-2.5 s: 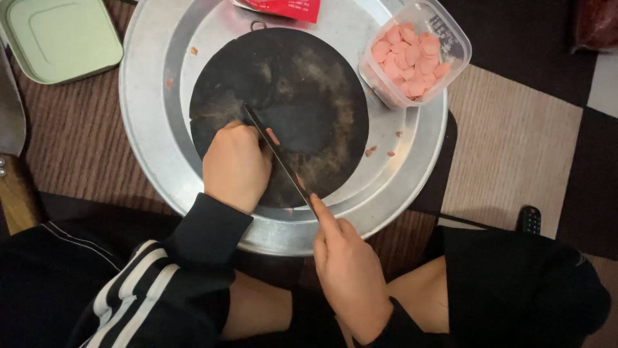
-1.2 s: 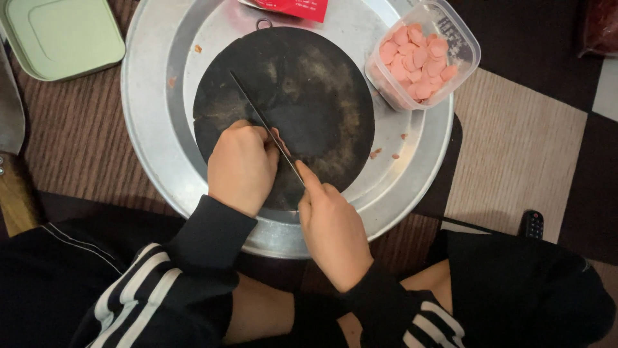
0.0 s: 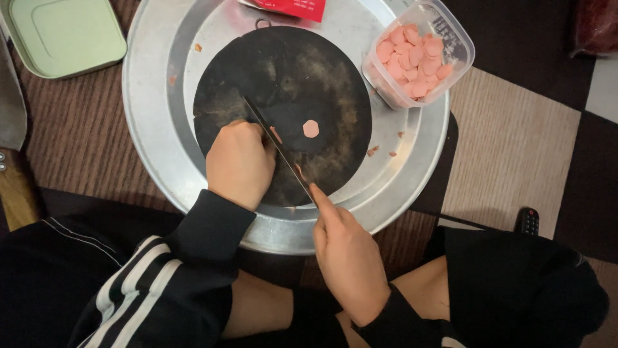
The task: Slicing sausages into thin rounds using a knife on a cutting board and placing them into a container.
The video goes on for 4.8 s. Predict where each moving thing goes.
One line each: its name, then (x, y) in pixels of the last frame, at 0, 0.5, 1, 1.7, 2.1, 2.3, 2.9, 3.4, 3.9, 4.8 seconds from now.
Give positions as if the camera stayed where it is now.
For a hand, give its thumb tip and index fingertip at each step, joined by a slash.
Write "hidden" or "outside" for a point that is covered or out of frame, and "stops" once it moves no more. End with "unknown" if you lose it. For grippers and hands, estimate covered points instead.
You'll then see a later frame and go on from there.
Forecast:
steel knife with wooden handle: (287, 160) (276, 142) (261, 120) (284, 157) (286, 160) (284, 158) (270, 132) (273, 133) (286, 158) (263, 116)
right hand: (322, 228)/(318, 189) (311, 207)/(307, 171) (299, 180)/(293, 146) (320, 228)/(316, 190) (321, 227)/(316, 189) (319, 223)/(316, 187) (307, 194)/(298, 157) (307, 190)/(299, 155) (320, 225)/(316, 189) (301, 180)/(293, 145)

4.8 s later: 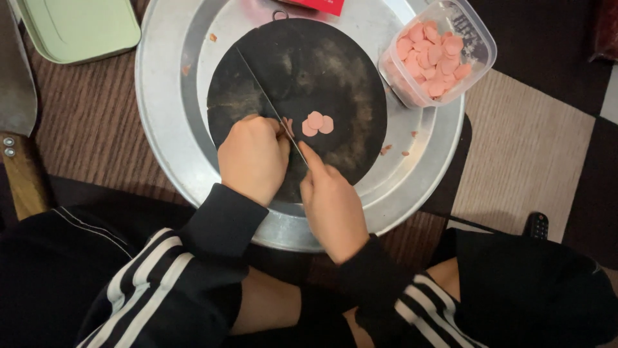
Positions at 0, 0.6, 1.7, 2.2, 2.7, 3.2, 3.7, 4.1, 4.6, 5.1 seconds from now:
steel knife with wooden handle: (276, 113) (297, 149) (279, 121) (306, 127) (296, 150) (287, 135) (282, 119) (296, 149) (292, 145) (283, 125)
right hand: (312, 179)/(305, 143) (328, 216)/(325, 177) (313, 184)/(306, 149) (331, 193)/(321, 159) (325, 220)/(324, 183) (321, 196)/(312, 162) (313, 178)/(304, 147) (325, 212)/(321, 175) (321, 213)/(318, 175) (316, 186)/(307, 153)

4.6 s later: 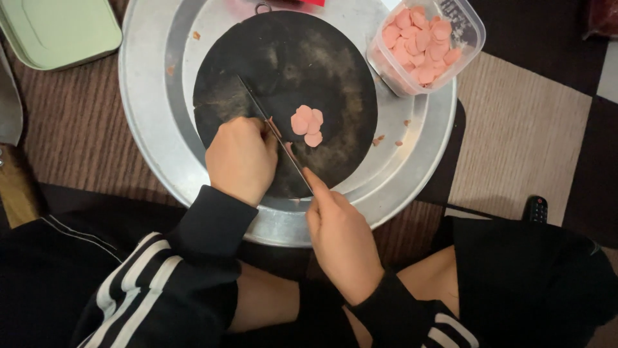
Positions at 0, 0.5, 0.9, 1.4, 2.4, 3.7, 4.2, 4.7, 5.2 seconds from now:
steel knife with wooden handle: (281, 142) (272, 123) (284, 135) (281, 146) (267, 122) (274, 159) (272, 157) (264, 147) (262, 138)
pink sausage piece: (268, 128) (270, 129) (272, 128) (267, 127) (265, 128) (256, 134) (259, 132) (256, 132) hidden
left hand: (269, 131)/(262, 143) (270, 134)/(265, 138) (265, 134)/(265, 136) (266, 128)/(262, 144) (264, 137)/(262, 137) (255, 137)/(253, 154) (253, 139)/(253, 146) stops
right hand: (315, 211)/(310, 172) (308, 183)/(298, 150) (312, 189)/(301, 159) (314, 215)/(310, 177) (298, 183)/(290, 151) (306, 225)/(301, 187) (304, 225)/(292, 184) (292, 215)/(282, 179) (291, 196)/(283, 171)

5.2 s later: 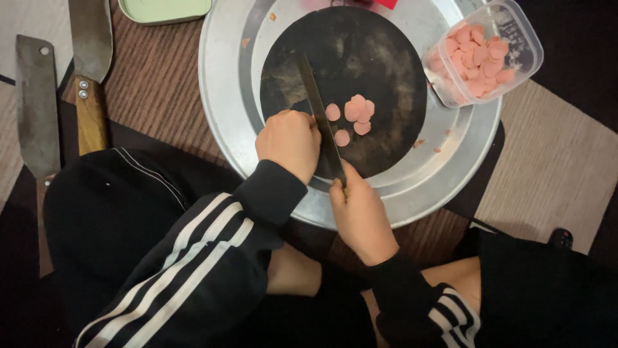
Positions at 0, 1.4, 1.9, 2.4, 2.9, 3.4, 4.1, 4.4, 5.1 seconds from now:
steel knife with wooden handle: (323, 126) (355, 140) (342, 140) (342, 138) (342, 139) (339, 137) (332, 132) (332, 143) (337, 143)
pink sausage piece: hidden (319, 117) (313, 109) (315, 106) (317, 106) (316, 105) (314, 103) (314, 101) hidden
left hand: (312, 123)/(309, 132) (315, 121)/(311, 115) (307, 114)/(299, 119) (309, 107)/(304, 112) (308, 106)/(307, 109) (308, 109)/(308, 109) (306, 106)/(305, 108) (303, 101)/(304, 107) (306, 107)/(304, 110)
right hand: (340, 183)/(334, 160) (355, 186)/(351, 210) (345, 186)/(340, 199) (345, 184)/(339, 197) (343, 182)/(338, 195) (337, 179)/(332, 193) (333, 177)/(327, 193) (333, 186)/(330, 206) (340, 188)/(336, 209)

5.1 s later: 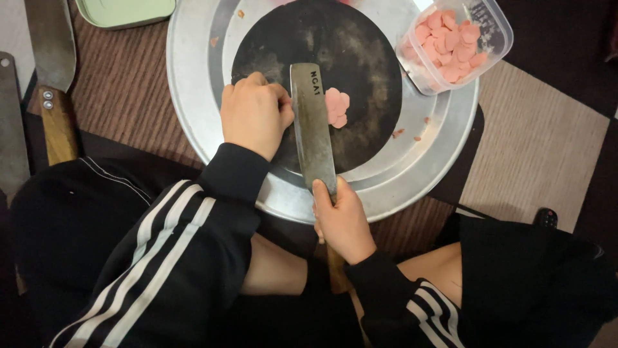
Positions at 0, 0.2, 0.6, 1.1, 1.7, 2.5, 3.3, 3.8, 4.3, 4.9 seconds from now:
steel knife with wooden handle: (314, 138) (312, 135) (309, 124) (308, 137) (344, 113) (385, 108) (375, 114) (364, 118) (376, 130) (368, 110)
pile of pink sausage slices: (337, 106) (337, 106) (337, 106) (337, 106) (337, 106) (337, 106) (328, 132) (328, 104) (447, 64) hidden
left hand: (283, 105)/(282, 108) (281, 103)/(281, 108) (279, 104)/(281, 105) (266, 87)/(264, 90) (245, 87)/(241, 55) (301, 126)/(269, 77) (316, 144)/(312, 117) (326, 102)/(324, 96) (453, 48)/(469, 32) (282, 143)/(265, 94)
right hand: (320, 183)/(317, 204) (315, 180)/(311, 201) (313, 171)/(309, 191) (312, 183)/(311, 205) (362, 185)/(369, 144) (421, 174)/(415, 146) (389, 167)/(393, 153) (374, 169)/(376, 162) (384, 174)/(384, 159) (380, 168)/(385, 149)

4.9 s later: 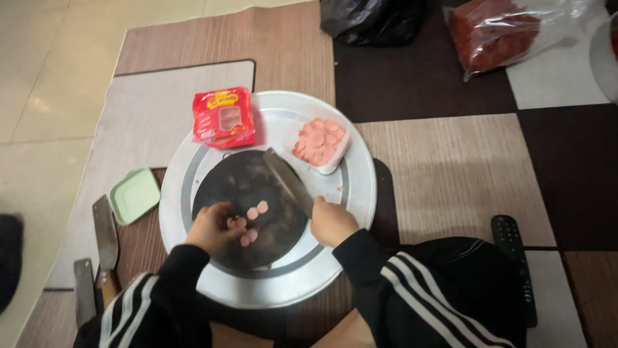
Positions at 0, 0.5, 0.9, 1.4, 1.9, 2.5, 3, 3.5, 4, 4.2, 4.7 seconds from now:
small bunch of pink sausage slices: (242, 230) (246, 232) (249, 231) (289, 121) hidden hidden hidden hidden hidden hidden hidden
pair of pink sausage slices: (257, 210) (257, 210) (257, 210) (257, 210) (257, 210) (258, 200) (264, 162) hidden hidden hidden hidden
tiny sausage scrap: hidden hidden hidden hidden hidden hidden hidden (231, 216) (220, 214) (223, 216) (271, 120)
left hand: (252, 232)/(234, 206) (254, 242)/(248, 220) (255, 242)/(254, 235) (294, 120)/(287, 126) (290, 134)/(291, 122) (266, 200)/(260, 195) (269, 161)/(270, 162) (253, 150)/(257, 143) (229, 217)/(225, 210) (228, 219)/(225, 216) (283, 118)/(275, 122)

